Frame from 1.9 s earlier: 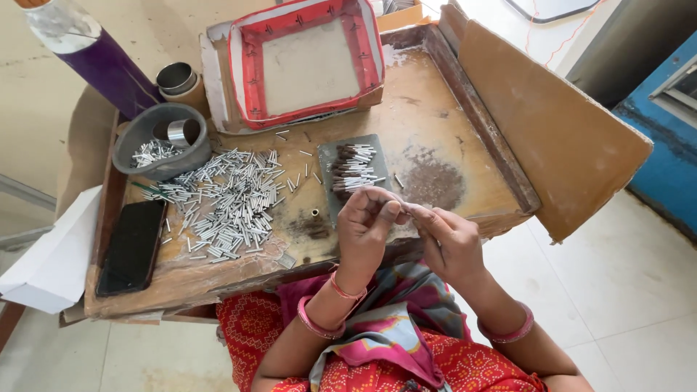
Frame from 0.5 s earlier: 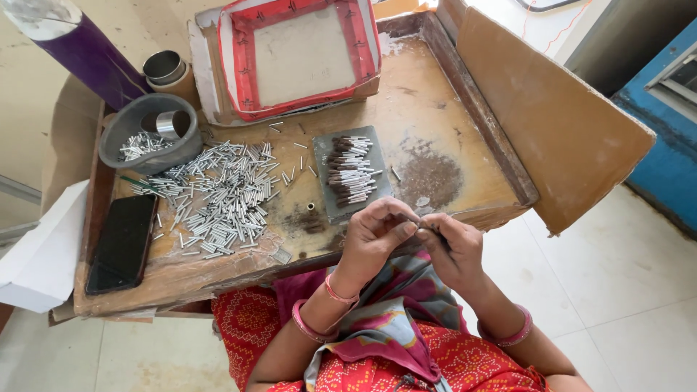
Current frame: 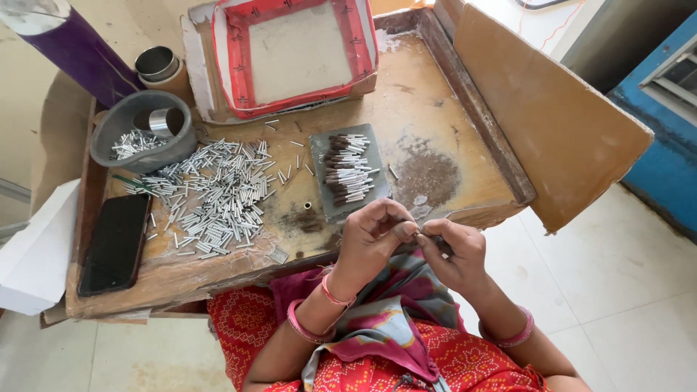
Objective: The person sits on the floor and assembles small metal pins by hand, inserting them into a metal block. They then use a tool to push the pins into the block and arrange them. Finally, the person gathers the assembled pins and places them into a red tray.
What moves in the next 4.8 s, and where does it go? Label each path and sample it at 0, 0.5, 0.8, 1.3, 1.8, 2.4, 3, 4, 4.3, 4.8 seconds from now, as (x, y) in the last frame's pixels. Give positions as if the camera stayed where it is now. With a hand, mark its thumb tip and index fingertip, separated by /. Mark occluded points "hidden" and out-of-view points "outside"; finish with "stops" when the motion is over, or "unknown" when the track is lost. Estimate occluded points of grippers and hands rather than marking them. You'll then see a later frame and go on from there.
thin black-handled tool: (441, 244) (442, 249) (444, 225) hidden hidden hidden hidden (435, 249) (439, 250) (454, 193)
small silver metal tube: (393, 172) (393, 172) (393, 172) (407, 181) (438, 203) (397, 205) (408, 222) (418, 235) (423, 238) (411, 220)
left hand: (413, 228)/(409, 221) (412, 229)/(411, 224) (408, 223)/(403, 220) (350, 189)/(350, 183) (407, 214)/(420, 193) (384, 199)/(384, 196) (388, 210)/(386, 206) (410, 231)/(409, 225) (416, 235)/(412, 230) (405, 225)/(402, 220)
right hand: (420, 235)/(426, 230) (419, 238)/(422, 234) (422, 214)/(425, 214) (409, 188)/(420, 182) (445, 203)/(434, 195) (417, 216)/(404, 199) (418, 235)/(411, 221) (417, 247)/(424, 240) (423, 245)/(427, 239) (434, 213)/(435, 210)

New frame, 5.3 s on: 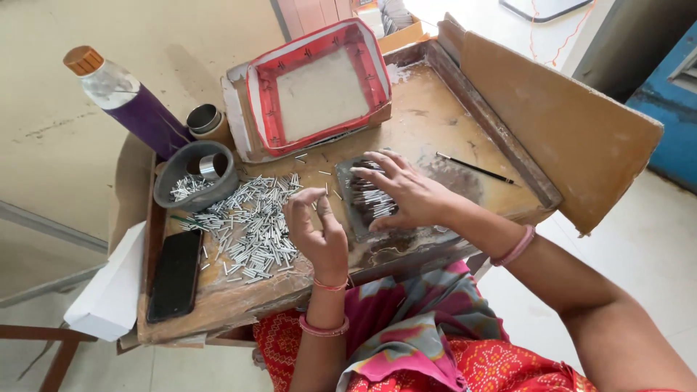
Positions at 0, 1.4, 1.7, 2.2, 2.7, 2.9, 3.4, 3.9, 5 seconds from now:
bunch of metal pins with brown bristles: (374, 192) (440, 159) stops
left hand: (325, 197)/(325, 193) (429, 209)/(428, 193) (435, 211)/(436, 206) (435, 213)/(435, 208) (437, 211)/(438, 195) (438, 214)/(439, 202) (437, 215)/(440, 207) (438, 216)/(438, 192) (438, 217)/(441, 204)
right hand: (374, 230)/(357, 169) (461, 197)/(459, 183) (453, 195)/(454, 187) (451, 201)/(452, 194) (461, 196)/(455, 190) (474, 198)/(475, 189) (468, 191)/(466, 183) (453, 204)/(450, 197) (465, 191)/(464, 186)

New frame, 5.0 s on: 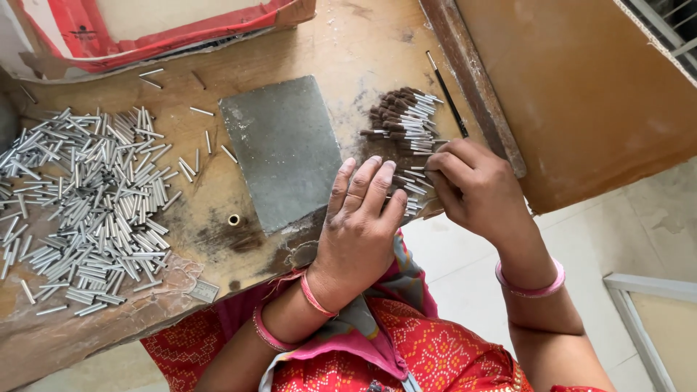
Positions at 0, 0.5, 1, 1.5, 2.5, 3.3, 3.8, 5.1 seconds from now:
left hand: (393, 213)/(398, 192) (394, 211)/(401, 188) (395, 215)/(402, 182) (395, 213)/(401, 182) (394, 213)/(401, 183) (396, 216)/(403, 180) (398, 215)/(402, 183) (395, 216)/(402, 176)
right hand: (430, 171)/(432, 166) (424, 176)/(426, 169) (427, 176)/(430, 163) (430, 156)/(429, 142) (426, 154)/(432, 143) (426, 157)/(429, 143) (444, 170)/(439, 155) (426, 158)/(423, 152)

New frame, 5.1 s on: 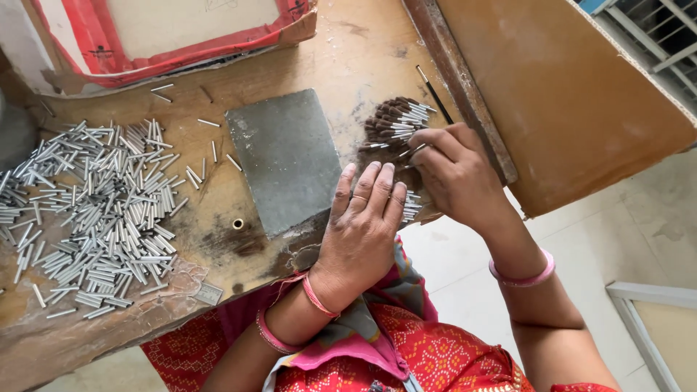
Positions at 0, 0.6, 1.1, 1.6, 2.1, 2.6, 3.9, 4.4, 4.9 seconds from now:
right hand: (419, 165)/(416, 159) (424, 164)/(424, 154) (432, 171)/(433, 154) (405, 148)/(405, 136) (433, 166)/(435, 156) (427, 156)/(422, 143) (457, 182)/(463, 173) (422, 170)/(426, 163) (405, 159)/(407, 152)

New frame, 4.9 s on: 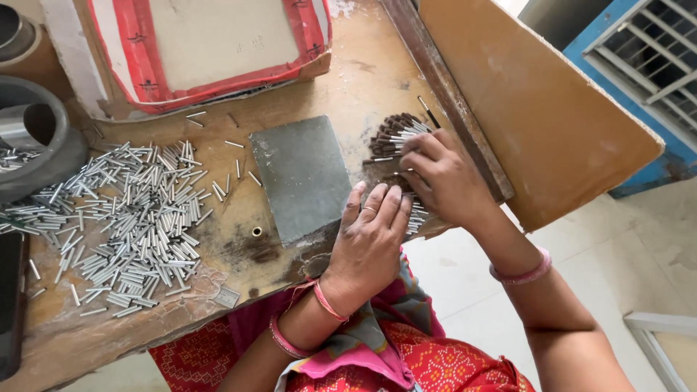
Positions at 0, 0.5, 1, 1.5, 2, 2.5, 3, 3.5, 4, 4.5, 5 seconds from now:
right hand: (405, 174)/(406, 167) (442, 161)/(437, 152) (422, 168)/(419, 162) (421, 160)/(423, 152) (411, 164)/(411, 157) (422, 193)/(415, 182) (415, 169)/(414, 158) (409, 167)/(405, 158) (415, 188)/(413, 178) (427, 160)/(424, 151) (423, 171)/(427, 162)

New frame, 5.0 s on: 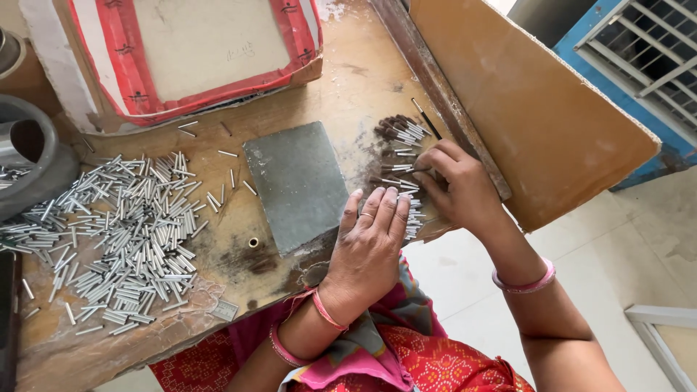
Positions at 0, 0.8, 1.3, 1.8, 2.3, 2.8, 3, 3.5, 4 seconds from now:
right hand: (418, 176)/(422, 166) (414, 180)/(414, 172) (414, 161)/(414, 153) (417, 179)/(399, 158) (432, 163)/(416, 143) (425, 191)/(395, 155) (429, 181)/(419, 158) (415, 150)/(411, 139) (416, 170)/(418, 162)

